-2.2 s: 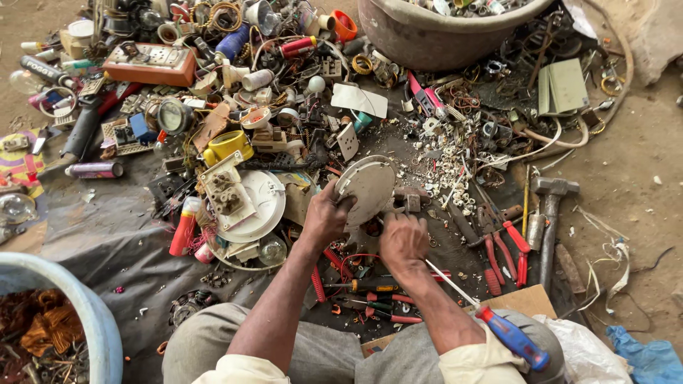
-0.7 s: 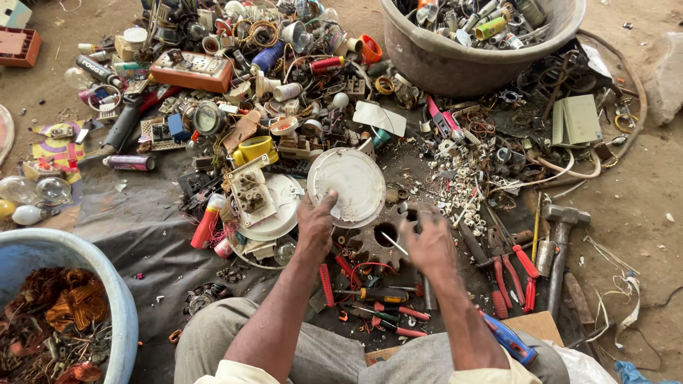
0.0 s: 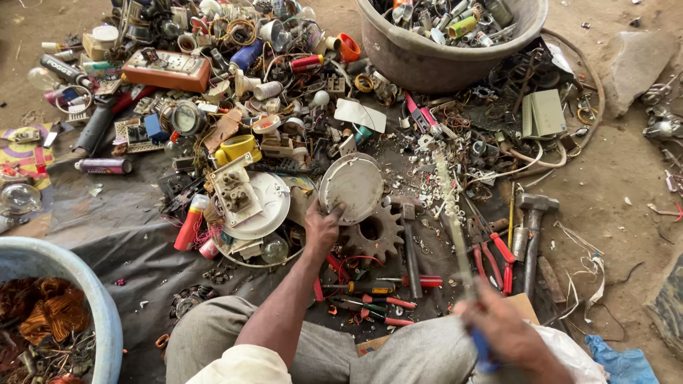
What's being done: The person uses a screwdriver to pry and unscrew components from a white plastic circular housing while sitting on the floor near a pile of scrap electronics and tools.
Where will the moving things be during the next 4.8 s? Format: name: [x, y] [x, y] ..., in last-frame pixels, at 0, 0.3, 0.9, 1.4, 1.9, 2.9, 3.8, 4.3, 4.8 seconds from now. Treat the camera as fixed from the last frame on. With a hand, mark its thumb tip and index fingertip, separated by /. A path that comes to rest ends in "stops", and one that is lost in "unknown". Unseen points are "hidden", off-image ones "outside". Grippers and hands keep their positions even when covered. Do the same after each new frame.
long screwdriver with blue and red handle: [465, 272] [407, 311] [412, 310] [411, 309] [411, 309] [411, 309] [412, 311] [421, 294] [435, 304]
thin white plastic disc: [353, 190] [354, 192] [355, 193] [356, 192] [357, 192] [358, 192] [361, 196] stops
right hand: [457, 304]/[457, 283] [418, 342]/[411, 324] [421, 330]/[420, 320] [420, 330]/[413, 318] [421, 330]/[416, 318] [422, 330]/[417, 318] [431, 324]/[411, 324] [439, 331]/[435, 294] [448, 322]/[443, 295]

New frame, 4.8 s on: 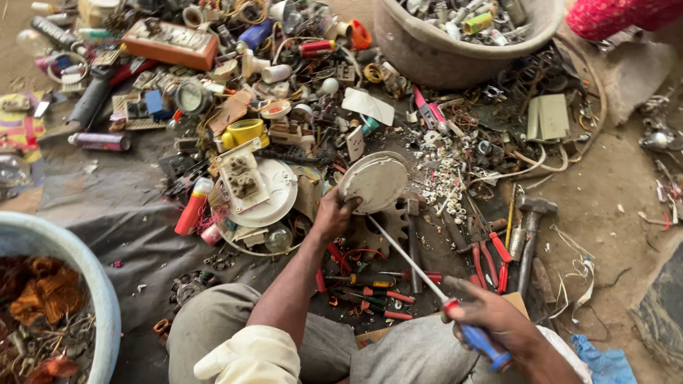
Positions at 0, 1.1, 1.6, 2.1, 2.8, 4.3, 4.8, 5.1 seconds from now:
long screwdriver with blue and red handle: [439, 292] [425, 305] [438, 288] [446, 287] [445, 289] [422, 294] [433, 286] [427, 234]
thin white plastic disc: [376, 186] [379, 187] [375, 185] [378, 185] [380, 185] [382, 187] [366, 172] [386, 188]
left hand: [360, 199]/[357, 185] [361, 202]/[360, 188] [360, 200]/[358, 187] [362, 201]/[354, 186] [363, 202]/[358, 187] [366, 204]/[363, 189] [361, 189]/[352, 178] [378, 211]/[376, 197]
right hand: [457, 311]/[448, 285] [456, 327]/[434, 339] [459, 325]/[477, 294] [476, 319]/[485, 297] [454, 315]/[469, 302] [403, 287]/[417, 281] [414, 251]/[418, 259] [420, 213]/[411, 213]

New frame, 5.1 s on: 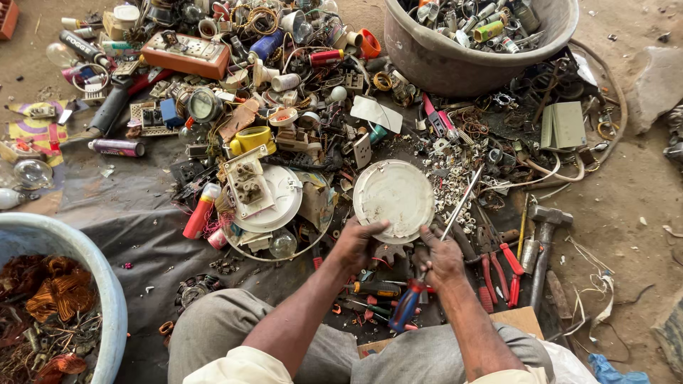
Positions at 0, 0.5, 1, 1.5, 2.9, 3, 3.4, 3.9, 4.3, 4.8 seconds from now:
white plastic circular housing ring: [394, 201] [366, 191] [356, 181] [351, 185] [361, 193] stops
long screwdriver with blue and red handle: [435, 249] [438, 243] [406, 262] [428, 246] [405, 316] [405, 315] [405, 315] [425, 307] [421, 305] [422, 297]
thin white plastic disc: [394, 201] [366, 191] [356, 181] [352, 186] [362, 195] [363, 195] [364, 195] [367, 197] stops
left hand: [385, 224]/[384, 209] [350, 195]/[346, 187] [350, 202]/[355, 202] [349, 204]/[350, 206] [351, 213]/[349, 216] [351, 214]/[350, 216] [352, 215]/[350, 214] [351, 214]/[355, 213] stops
right hand: [428, 226]/[419, 226] [419, 222]/[419, 222] [396, 263]/[404, 250] [426, 260]/[419, 249] [406, 332]/[403, 303] [406, 330]/[402, 303] [405, 327]/[405, 304] [423, 315]/[412, 304] [415, 304]/[407, 290] [439, 325]/[427, 286]

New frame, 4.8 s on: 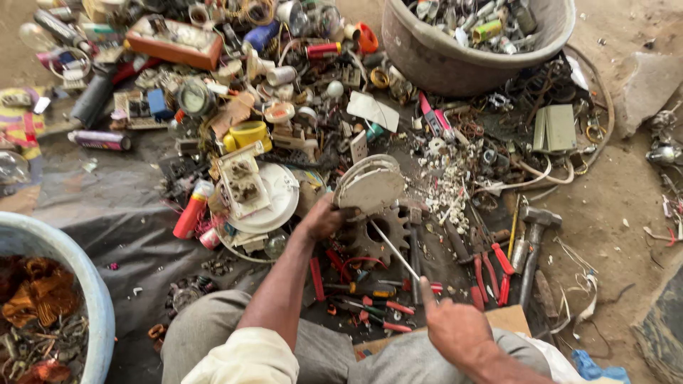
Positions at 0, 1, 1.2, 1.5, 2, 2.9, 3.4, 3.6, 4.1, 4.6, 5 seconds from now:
white plastic circular housing ring: [369, 186] [375, 185] [374, 184] [374, 187] [367, 182] [364, 196] [365, 195] [360, 194] [361, 193] [372, 192] [385, 194]
long screwdriver with blue and red handle: [425, 290] [428, 298] [430, 288] [431, 293] [440, 295] [416, 193] [414, 192] [428, 172] [408, 185] [480, 287] [450, 318]
thin white plastic disc: [372, 192] [378, 191] [377, 190] [377, 190] [369, 183] [364, 195] [364, 193] [361, 192] [362, 192] [375, 193] [389, 196]
left hand: [356, 209]/[363, 206] [361, 208]/[367, 207] [361, 207]/[368, 203] [359, 208]/[363, 208] [361, 204]/[354, 197] [362, 211]/[349, 216] [357, 202]/[326, 199] [347, 192]/[326, 199] [349, 192]/[334, 204] [368, 183]/[358, 181] [379, 188]/[370, 197]
right hand: [442, 317]/[429, 279] [420, 296]/[417, 281] [431, 295]/[428, 265] [427, 293]/[424, 267] [465, 338]/[474, 316] [433, 187]/[469, 182] [470, 145]/[450, 169] [498, 111]/[463, 141] [470, 162]/[434, 175] [527, 325]/[513, 297] [500, 356]/[492, 358]

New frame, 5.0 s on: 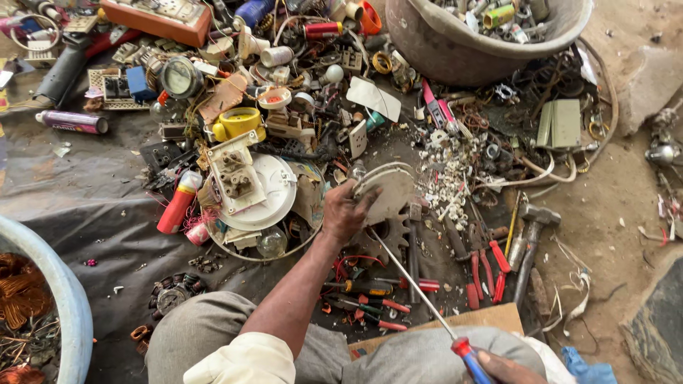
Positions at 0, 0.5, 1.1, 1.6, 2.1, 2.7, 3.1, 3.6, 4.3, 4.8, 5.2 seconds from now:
long screwdriver with blue and red handle: [440, 317] [441, 317] [435, 318] [439, 314] [441, 317] [444, 305] [462, 301] [449, 307] stops
right hand: [487, 356]/[479, 357] [474, 359]/[471, 343] [460, 362]/[457, 345] [461, 356]/[465, 325] [471, 371]/[458, 342] [472, 360]/[476, 317] [494, 332]/[506, 317] [472, 341]/[477, 326] [457, 315]/[462, 311] [445, 307]/[453, 310] [435, 307]/[452, 298]

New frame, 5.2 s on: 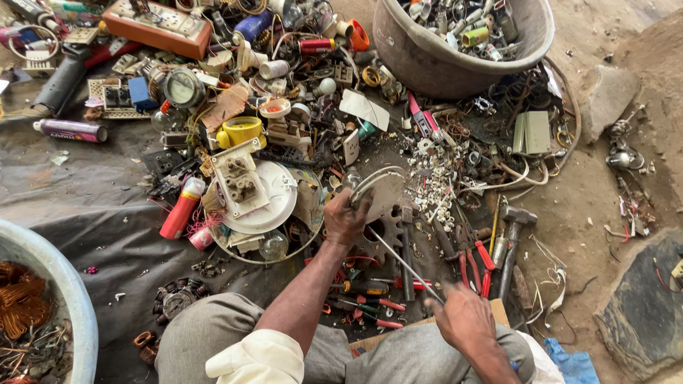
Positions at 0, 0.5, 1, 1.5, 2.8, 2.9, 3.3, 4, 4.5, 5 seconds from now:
white plastic circular housing ring: [378, 193] [378, 194] [376, 195] [371, 213] [350, 237] [351, 239] [357, 217] outside hidden hidden
long screwdriver with blue and red handle: [441, 300] [430, 301] [392, 314] [349, 286] stops
thin white plastic disc: [383, 196] [383, 197] [378, 198] [365, 216] [548, 139] stops
white round plastic light fixture: [264, 197] [264, 197] [264, 197] [264, 197] [264, 197] [264, 197] [264, 197] [264, 197] [248, 173] [319, 170]
cream rectangular switch plate: [240, 179] [240, 179] [240, 179] [240, 179] [240, 179] [240, 179] [240, 179] [240, 179] [210, 152] [200, 181]
left hand: [372, 192]/[356, 207] [372, 192]/[356, 206] [371, 192]/[358, 203] [341, 194]/[355, 201] [336, 208]/[329, 213] [333, 202]/[332, 212] [292, 176]/[289, 178] [243, 164]/[204, 152] [252, 169]/[247, 155] [249, 155]/[255, 148]
right hand: [429, 302]/[444, 292] [420, 299]/[431, 294] [406, 301]/[411, 291] [398, 220]/[391, 212] [384, 221]/[373, 230] [384, 225]/[370, 238] [391, 215]/[380, 214] [472, 129]/[460, 132] [346, 269]/[347, 250] [351, 244]/[346, 234]

